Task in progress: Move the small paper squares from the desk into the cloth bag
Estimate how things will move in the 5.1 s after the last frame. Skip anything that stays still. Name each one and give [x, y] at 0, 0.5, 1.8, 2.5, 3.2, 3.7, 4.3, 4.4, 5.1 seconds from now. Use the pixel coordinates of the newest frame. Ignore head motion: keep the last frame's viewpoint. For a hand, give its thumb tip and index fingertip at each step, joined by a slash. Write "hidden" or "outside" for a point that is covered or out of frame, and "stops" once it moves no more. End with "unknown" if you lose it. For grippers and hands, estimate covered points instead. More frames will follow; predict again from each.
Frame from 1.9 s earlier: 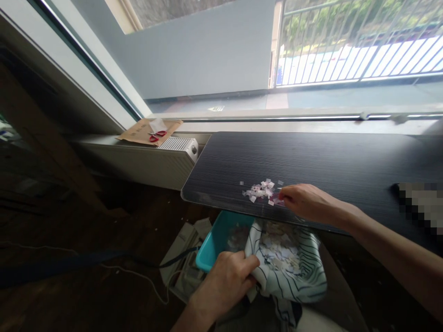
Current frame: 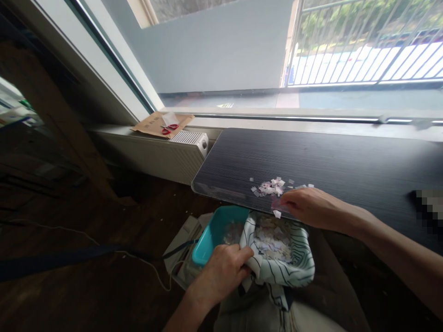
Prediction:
striped cloth bag: [277, 249] [280, 250] [289, 257] [356, 289] [349, 285] [346, 282] [346, 284] [345, 283] [338, 278]
teal plastic tub: [221, 234] [223, 234] [230, 235] [277, 237] [272, 237] [271, 236] [271, 236] [270, 236] [265, 233]
small pink plastic scraper: [277, 204] [283, 196] [300, 191] [290, 208] [282, 205] [281, 205] [279, 205] [277, 202] [280, 192]
left hand: [244, 266]/[249, 263] [247, 266]/[252, 262] [257, 272]/[259, 268] [308, 281]/[307, 282] [303, 278]/[303, 277] [303, 277]/[302, 274] [304, 276]/[303, 273] [304, 276]/[302, 273] [297, 273]/[297, 269]
right hand: [284, 201]/[283, 210] [290, 198]/[287, 204] [310, 191]/[305, 197] [302, 206]/[295, 209] [291, 203]/[286, 207] unknown

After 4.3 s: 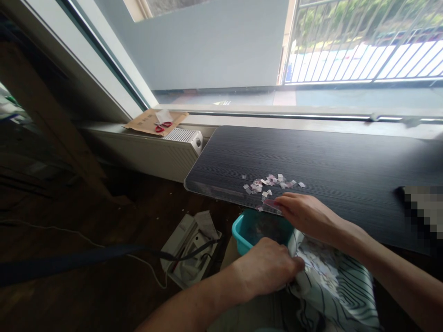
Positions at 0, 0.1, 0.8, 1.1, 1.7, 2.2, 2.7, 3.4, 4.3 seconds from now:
striped cloth bag: [332, 279] [330, 278] [324, 273] [323, 271] [323, 268] [317, 266] [322, 269] [311, 269] [305, 262]
teal plastic tub: [262, 233] [261, 233] [256, 231] [255, 231] [254, 230] [252, 229] [255, 229] [247, 230] [242, 231]
small pink plastic scraper: [270, 203] [268, 200] [272, 189] [285, 190] [314, 212] [320, 214] [279, 196] [288, 187] [295, 175]
left hand: [292, 271]/[292, 269] [292, 272]/[291, 268] [285, 268]/[286, 264] [285, 270]/[283, 265] [284, 267]/[281, 264] [281, 266]/[278, 262] [285, 267]/[284, 259] [275, 267]/[274, 262] [270, 270]/[268, 266]
right hand: [280, 208]/[274, 213] [277, 206]/[273, 210] [279, 191]/[278, 197] [290, 192]/[294, 200] [324, 211]/[314, 214] [337, 222]/[324, 224] [289, 198]/[285, 203] [299, 185]/[294, 189] [300, 176]/[295, 181]

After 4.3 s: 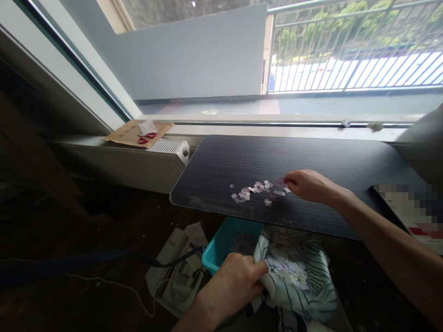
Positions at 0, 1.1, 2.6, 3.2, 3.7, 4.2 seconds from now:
striped cloth bag: [296, 270] [298, 273] [303, 274] [304, 275] [305, 275] [310, 275]
teal plastic tub: [232, 243] [234, 243] [238, 244] [239, 244] stops
small pink plastic scraper: [281, 182] [283, 179] [288, 184] [290, 189] [292, 194] hidden
left hand: [262, 283]/[261, 279] [266, 284]/[264, 279] [268, 285]/[268, 281] [270, 286]/[270, 282] [271, 286]/[270, 281] [274, 284]/[273, 280]
right hand: [286, 183]/[282, 188] [293, 181]/[290, 187] [297, 186]/[295, 193] [301, 188]/[298, 194] [302, 195]/[301, 202] unknown

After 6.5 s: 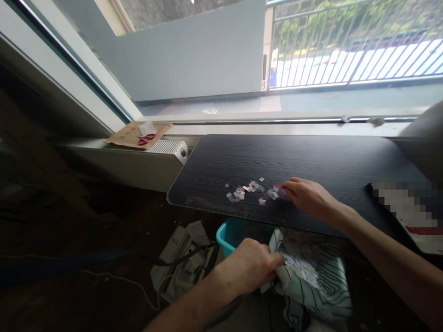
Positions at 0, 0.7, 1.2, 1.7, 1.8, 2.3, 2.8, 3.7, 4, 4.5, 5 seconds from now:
striped cloth bag: [310, 274] [309, 275] [309, 275] [309, 275] [311, 276] [299, 274] [290, 269] [284, 267] [283, 267] [281, 264] [280, 263]
teal plastic tub: [246, 237] [245, 239] [245, 239] [244, 238] [246, 238] [236, 240] [230, 240] [225, 240] [223, 241] stops
small pink plastic scraper: [279, 190] [269, 214] [264, 215] [281, 209] [287, 215] [253, 179] [251, 187] [253, 187] [257, 195] [258, 192] [272, 203]
left hand: [274, 274]/[272, 269] [275, 276]/[273, 267] [275, 275]/[272, 267] [273, 275]/[273, 267] [276, 275]/[274, 268] [264, 278]/[264, 273] [255, 277]/[256, 274] [251, 278]/[250, 274] [250, 277]/[249, 273] stops
right hand: [286, 188]/[281, 190] [278, 214]/[275, 220] [271, 213]/[271, 219] [288, 215]/[284, 219] [294, 219]/[290, 222] [262, 181]/[256, 179] [258, 188]/[254, 187] [263, 189]/[257, 190] [266, 197]/[262, 200] [266, 193]/[263, 196] [282, 203]/[276, 205]

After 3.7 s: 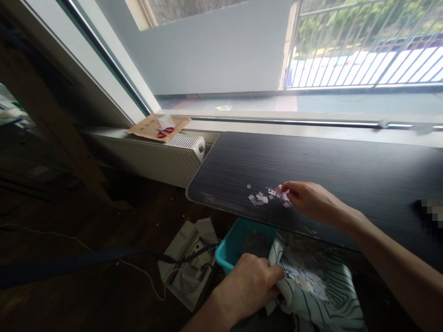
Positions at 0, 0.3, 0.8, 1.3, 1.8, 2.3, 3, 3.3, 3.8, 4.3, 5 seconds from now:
striped cloth bag: [316, 282] [313, 282] [311, 278] [310, 276] [309, 278] [309, 277] [309, 277] [307, 277] [306, 274] [309, 277] [323, 282]
small pink plastic scraper: [280, 190] [284, 199] [286, 196] [302, 210] [299, 205] [297, 205] [316, 228] [291, 186] [299, 183] [310, 183] [332, 238]
left hand: [277, 289]/[275, 284] [275, 287]/[273, 283] [274, 287]/[273, 282] [273, 284]/[273, 280] [272, 283]/[273, 280] [272, 285]/[273, 279] [272, 283]/[272, 279] [270, 285]/[269, 279] [268, 280]/[269, 276] [272, 282]/[272, 279] [283, 284]/[283, 280]
right hand: [292, 193]/[283, 194] [295, 202]/[289, 205] [296, 198]/[290, 201] [315, 211]/[305, 212] [315, 206]/[305, 207] [313, 205]/[303, 207] [329, 228]/[322, 235] [301, 186]/[293, 187] [310, 184]/[306, 186] [318, 184]/[311, 185] [344, 236]/[346, 249]

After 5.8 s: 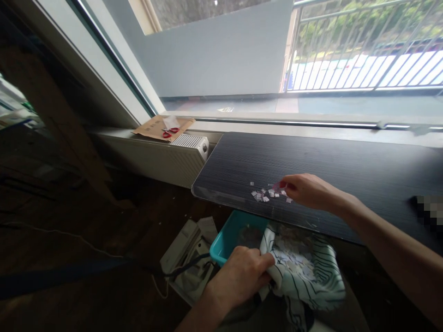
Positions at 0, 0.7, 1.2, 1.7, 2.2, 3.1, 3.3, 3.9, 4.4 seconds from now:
striped cloth bag: [302, 267] [305, 266] [298, 260] [291, 259] [291, 258] [297, 264] stops
small pink plastic scraper: [278, 187] [283, 190] [283, 203] [271, 196] [275, 192] [289, 190] [287, 191] [288, 190] [293, 185]
left hand: [269, 274]/[268, 270] [270, 274]/[269, 269] [266, 269]/[266, 265] [259, 269]/[261, 264] [259, 268]/[261, 264] [262, 272]/[264, 270] stops
right hand: [288, 188]/[281, 190] [290, 189]/[286, 193] [292, 203]/[292, 210] [283, 198]/[280, 204] [281, 193]/[277, 197] [299, 191]/[294, 195] [296, 193]/[291, 197] [299, 189]/[296, 195] [300, 186]/[295, 190]

